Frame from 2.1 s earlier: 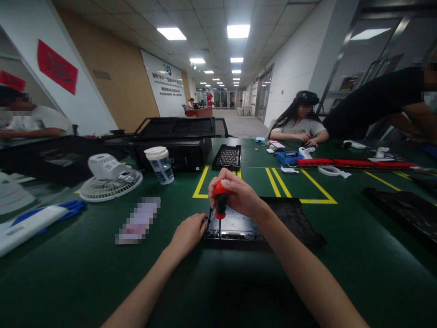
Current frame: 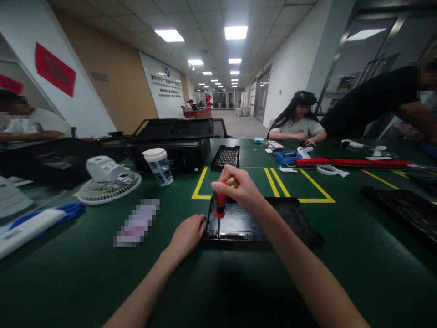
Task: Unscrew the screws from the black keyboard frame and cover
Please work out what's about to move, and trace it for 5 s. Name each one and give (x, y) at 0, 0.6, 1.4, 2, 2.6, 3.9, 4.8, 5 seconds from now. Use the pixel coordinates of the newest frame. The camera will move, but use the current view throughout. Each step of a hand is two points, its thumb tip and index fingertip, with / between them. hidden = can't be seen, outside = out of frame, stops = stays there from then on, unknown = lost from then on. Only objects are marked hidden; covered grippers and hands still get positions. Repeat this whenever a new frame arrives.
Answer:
right hand: (214, 186)/(225, 186) (213, 182)/(229, 185) (214, 180)/(231, 188) (213, 181)/(229, 191) (216, 180)/(229, 183) (223, 181)/(215, 192) (223, 179)/(214, 186) (223, 180)/(213, 186)

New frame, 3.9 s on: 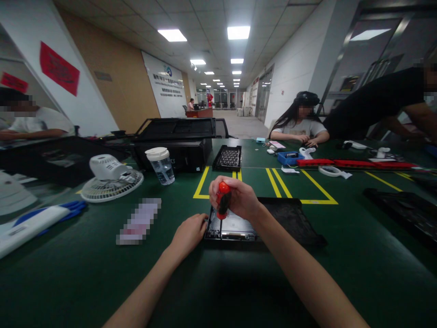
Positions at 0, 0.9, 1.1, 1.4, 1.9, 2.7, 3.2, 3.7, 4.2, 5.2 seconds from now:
right hand: (226, 181)/(218, 192) (226, 179)/(217, 186) (226, 180)/(217, 186) (225, 181)/(217, 185) (226, 182)/(220, 183) (221, 188)/(220, 187) (220, 187)/(224, 187) (222, 184)/(230, 186) (222, 183)/(234, 185) (224, 180)/(237, 187)

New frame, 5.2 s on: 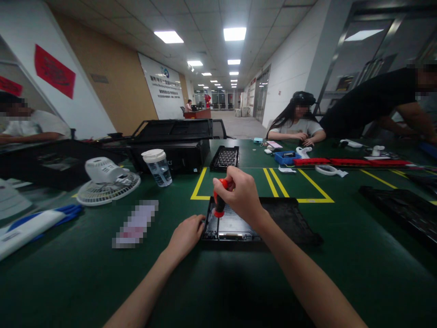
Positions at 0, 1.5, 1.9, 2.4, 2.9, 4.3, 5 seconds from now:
red and black screwdriver: (220, 208) (219, 209) (218, 211) (217, 211) (214, 213) stops
right hand: (217, 181)/(230, 187) (217, 181)/(224, 186) (210, 187)/(222, 185) (210, 187)/(214, 195) (217, 189)/(210, 196) (213, 190)/(207, 193) (213, 187)/(209, 190)

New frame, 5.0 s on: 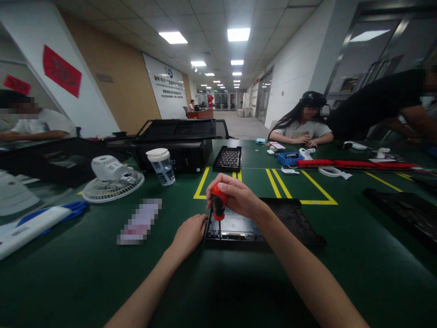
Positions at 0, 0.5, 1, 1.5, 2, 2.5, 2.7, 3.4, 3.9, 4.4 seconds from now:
right hand: (220, 186)/(216, 189) (219, 187)/(218, 188) (219, 186)/(222, 188) (220, 184)/(228, 188) (216, 186)/(228, 190) (214, 185)/(228, 191) (215, 185)/(229, 191) (221, 181)/(233, 190) (221, 181)/(231, 187) (220, 181)/(215, 181)

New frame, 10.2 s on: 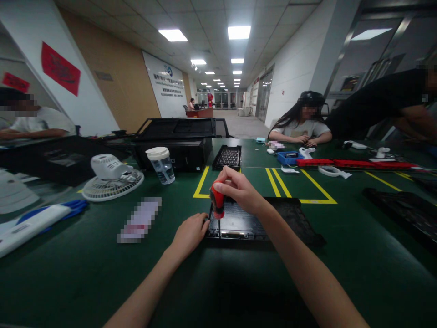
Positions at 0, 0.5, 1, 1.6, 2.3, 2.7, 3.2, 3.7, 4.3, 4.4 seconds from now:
right hand: (215, 186)/(221, 187) (216, 183)/(223, 185) (217, 183)/(225, 186) (212, 188)/(220, 189) (212, 188)/(223, 189) (211, 187)/(224, 188) (210, 183)/(225, 187) (215, 179)/(229, 185) (217, 181)/(228, 180) (217, 182)/(227, 180)

